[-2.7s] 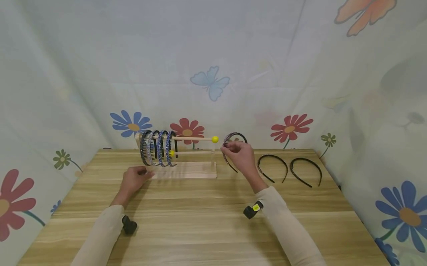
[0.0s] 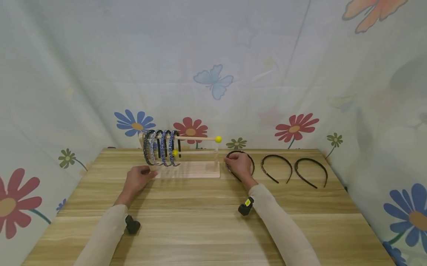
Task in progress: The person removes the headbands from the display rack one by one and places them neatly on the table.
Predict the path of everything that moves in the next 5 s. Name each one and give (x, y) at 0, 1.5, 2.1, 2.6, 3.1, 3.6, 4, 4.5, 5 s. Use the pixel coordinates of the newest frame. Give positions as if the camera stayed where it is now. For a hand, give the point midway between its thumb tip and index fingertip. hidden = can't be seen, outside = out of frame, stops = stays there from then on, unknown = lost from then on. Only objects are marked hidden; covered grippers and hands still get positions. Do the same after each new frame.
right hand: (222, 158) (228, 151) (219, 152) (199, 152) (179, 154) (171, 155) (168, 155) (168, 155) (172, 153)

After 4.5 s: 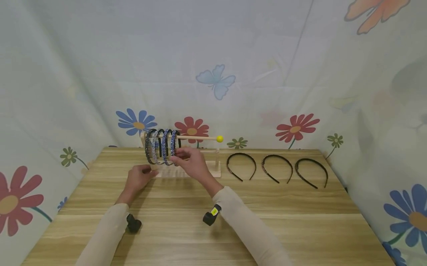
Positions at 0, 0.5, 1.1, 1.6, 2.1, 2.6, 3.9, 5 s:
black headband with blue beads: (175, 146) (179, 145) (185, 139) (189, 135) (196, 132) (207, 130) (250, 133) (291, 150)
right hand: (170, 154) (174, 152) (180, 147) (183, 144) (190, 141) (201, 138) (240, 139) (275, 152)

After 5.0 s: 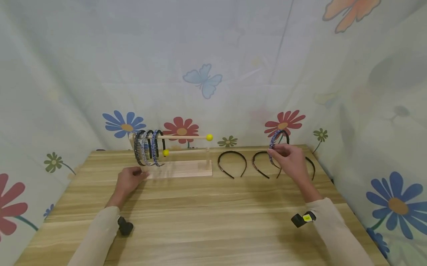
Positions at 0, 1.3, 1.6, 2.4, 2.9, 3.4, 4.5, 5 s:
black headband with blue beads: (279, 146) (308, 181) (313, 188) (317, 196) (318, 198) stops
right hand: (264, 148) (289, 174) (292, 178) (295, 186) (295, 188) (295, 190) (286, 170) (262, 160)

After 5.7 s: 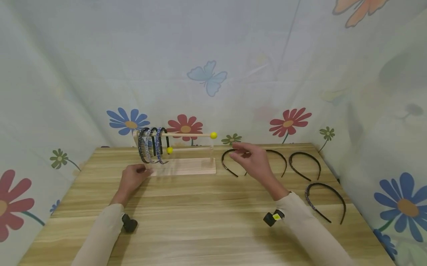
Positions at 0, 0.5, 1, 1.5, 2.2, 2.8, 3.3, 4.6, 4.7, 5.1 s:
black headband with blue beads: (162, 146) (162, 146) (162, 146) (162, 146) (162, 145) (162, 145) (167, 141) (188, 134) (189, 133) (196, 131)
right hand: (226, 149) (201, 146) (176, 148) (161, 149) (155, 152) (156, 152) (163, 148) (183, 142) (184, 142) (190, 139)

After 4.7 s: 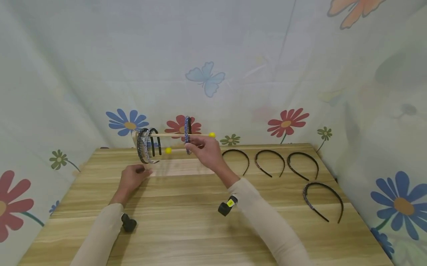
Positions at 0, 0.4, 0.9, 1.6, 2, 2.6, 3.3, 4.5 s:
black headband with blue beads: (187, 134) (195, 132) (205, 129) (220, 131) (234, 135) (250, 143) (265, 160) (279, 187)
right hand: (182, 142) (189, 139) (198, 136) (209, 137) (220, 139) (234, 142) (247, 156) (259, 180)

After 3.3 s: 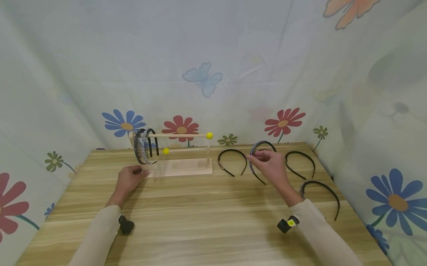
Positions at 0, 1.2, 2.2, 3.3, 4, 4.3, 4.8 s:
black headband with blue beads: (263, 160) (276, 186) (279, 193) stops
right hand: (245, 156) (257, 179) (259, 185) (259, 184) (248, 170) (234, 164) (211, 156)

